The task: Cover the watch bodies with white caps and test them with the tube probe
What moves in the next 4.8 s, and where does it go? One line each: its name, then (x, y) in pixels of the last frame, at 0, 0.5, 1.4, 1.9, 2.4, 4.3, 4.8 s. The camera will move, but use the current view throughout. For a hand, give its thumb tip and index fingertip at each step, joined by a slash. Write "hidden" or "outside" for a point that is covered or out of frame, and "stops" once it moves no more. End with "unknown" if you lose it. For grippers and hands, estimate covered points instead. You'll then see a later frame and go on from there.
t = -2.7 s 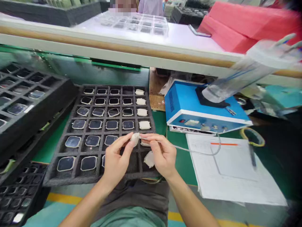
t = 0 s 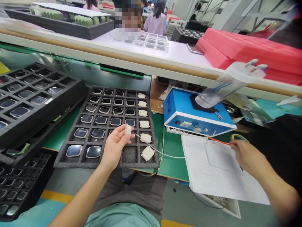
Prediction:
cream smartwatch body: (128, 131) (130, 134) (124, 134) (121, 132) (124, 134) outside hidden
orange stick: (221, 141) (245, 169) (156, 142) (158, 142) (157, 141) (219, 155) (219, 155)
left hand: (132, 132)/(128, 126) (134, 138)/(131, 130) (123, 131)/(129, 133) (119, 130)/(126, 128) (122, 131)/(129, 130) outside outside
right hand: (227, 136)/(231, 145) (249, 164)/(222, 159) (139, 136)/(134, 135) stops

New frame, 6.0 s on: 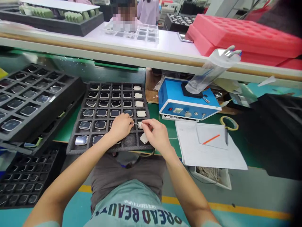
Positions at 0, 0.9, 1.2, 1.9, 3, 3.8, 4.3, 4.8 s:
cream smartwatch body: (144, 138) (143, 130) (142, 130) (142, 130) (144, 124) stops
clear tube probe: (173, 139) (179, 134) (179, 133) (176, 131) (185, 134) stops
left hand: (132, 124)/(132, 126) (145, 130)/(143, 126) (144, 131)/(142, 127) (144, 129)/(145, 130) (145, 127)/(143, 122) stops
right hand: (143, 125)/(140, 125) (158, 133)/(155, 136) (151, 130)/(149, 134) (142, 131)/(145, 129) (159, 127)/(157, 127) (159, 129)/(158, 126) (158, 129)/(156, 126) (157, 127)/(155, 125)

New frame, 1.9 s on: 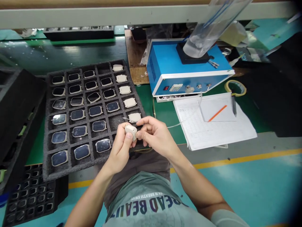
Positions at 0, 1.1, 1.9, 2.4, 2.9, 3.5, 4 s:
cream smartwatch body: (131, 132) (132, 122) (136, 122) (135, 122) stops
clear tube probe: (176, 125) (188, 125) (188, 127) (188, 127) (190, 126) (189, 125) (188, 126)
left hand: (132, 132)/(135, 130) (134, 127)/(130, 120) (136, 127)/(134, 119) (136, 128)/(134, 119) (135, 126)/(133, 119) stops
right hand: (131, 133)/(136, 127) (153, 122)/(150, 121) (152, 123)/(150, 121) (151, 124)/(148, 121) (150, 122)/(146, 121) stops

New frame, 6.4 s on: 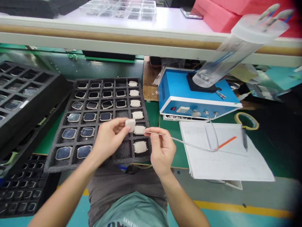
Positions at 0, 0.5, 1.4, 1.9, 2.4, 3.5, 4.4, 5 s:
cream smartwatch body: (130, 125) (136, 132) (135, 133) (135, 131) (135, 131) (135, 131) (124, 149) (124, 145)
clear tube probe: (198, 148) (188, 147) (186, 147) (188, 144) (189, 145) (189, 145) (194, 151) (193, 148)
left hand: (131, 125)/(131, 120) (138, 137)/(137, 130) (138, 137)/(137, 130) (139, 135)/(136, 129) (139, 135)/(136, 129) (138, 135)/(136, 128) (127, 156)/(127, 138) (122, 103)/(120, 104)
right hand: (154, 133)/(148, 132) (147, 136)/(143, 133) (147, 136)/(143, 133) (146, 134)/(141, 131) (146, 134)/(141, 131) (146, 133)/(141, 131) (151, 133)/(148, 132) (149, 129)/(145, 129)

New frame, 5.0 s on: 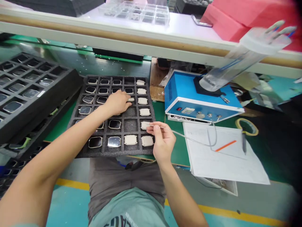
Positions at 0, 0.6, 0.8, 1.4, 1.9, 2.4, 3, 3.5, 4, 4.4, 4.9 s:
cream smartwatch body: (129, 100) (140, 126) (141, 126) (141, 126) (142, 125) (141, 123) (141, 123) (140, 124) (141, 124) (141, 123) (133, 122)
clear tube probe: (198, 143) (194, 142) (192, 141) (190, 140) (192, 139) (192, 138) (192, 138) (191, 139) (192, 138) (192, 138) (198, 143)
left hand: (132, 99)/(129, 100) (144, 131)/(140, 124) (144, 130)/(141, 124) (143, 131)/(141, 124) (143, 131)/(141, 124) (143, 129)/(140, 122) (144, 129)/(140, 122) (142, 130)/(140, 124) (143, 129)/(140, 123) (143, 129)/(139, 123) (130, 123)/(134, 122)
right hand: (156, 124)/(153, 124) (153, 129)/(148, 126) (153, 129)/(149, 126) (153, 129)/(148, 126) (152, 128)/(148, 125) (152, 126)/(148, 122) (152, 126)/(147, 123) (150, 128)/(146, 124) (152, 127)/(147, 124) (152, 126)/(147, 123) (158, 128)/(153, 126)

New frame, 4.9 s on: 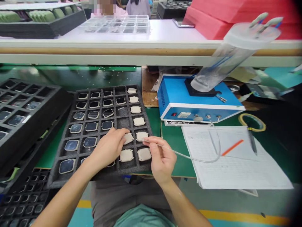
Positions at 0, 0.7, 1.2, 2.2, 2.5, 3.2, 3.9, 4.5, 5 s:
cream smartwatch body: (121, 100) (131, 118) (137, 140) (137, 139) (137, 137) (138, 137) (136, 137) (131, 144) (101, 136)
clear tube probe: (199, 161) (202, 165) (195, 162) (193, 159) (194, 156) (195, 156) (191, 156) (182, 147) (179, 131)
left hand: (124, 139)/(129, 136) (131, 119)/(133, 118) (140, 145)/(138, 138) (138, 144)/(138, 138) (138, 143)/(136, 136) (140, 143)/(137, 136) (136, 139)/(135, 134) (134, 145)/(136, 138) (102, 134)/(104, 132)
right hand: (153, 143)/(148, 142) (155, 145)/(149, 141) (149, 146)/(144, 143) (149, 145)/(144, 142) (148, 142)/(143, 140) (149, 142)/(143, 140) (150, 139)/(154, 124) (140, 144)/(135, 144) (141, 130)/(139, 134)

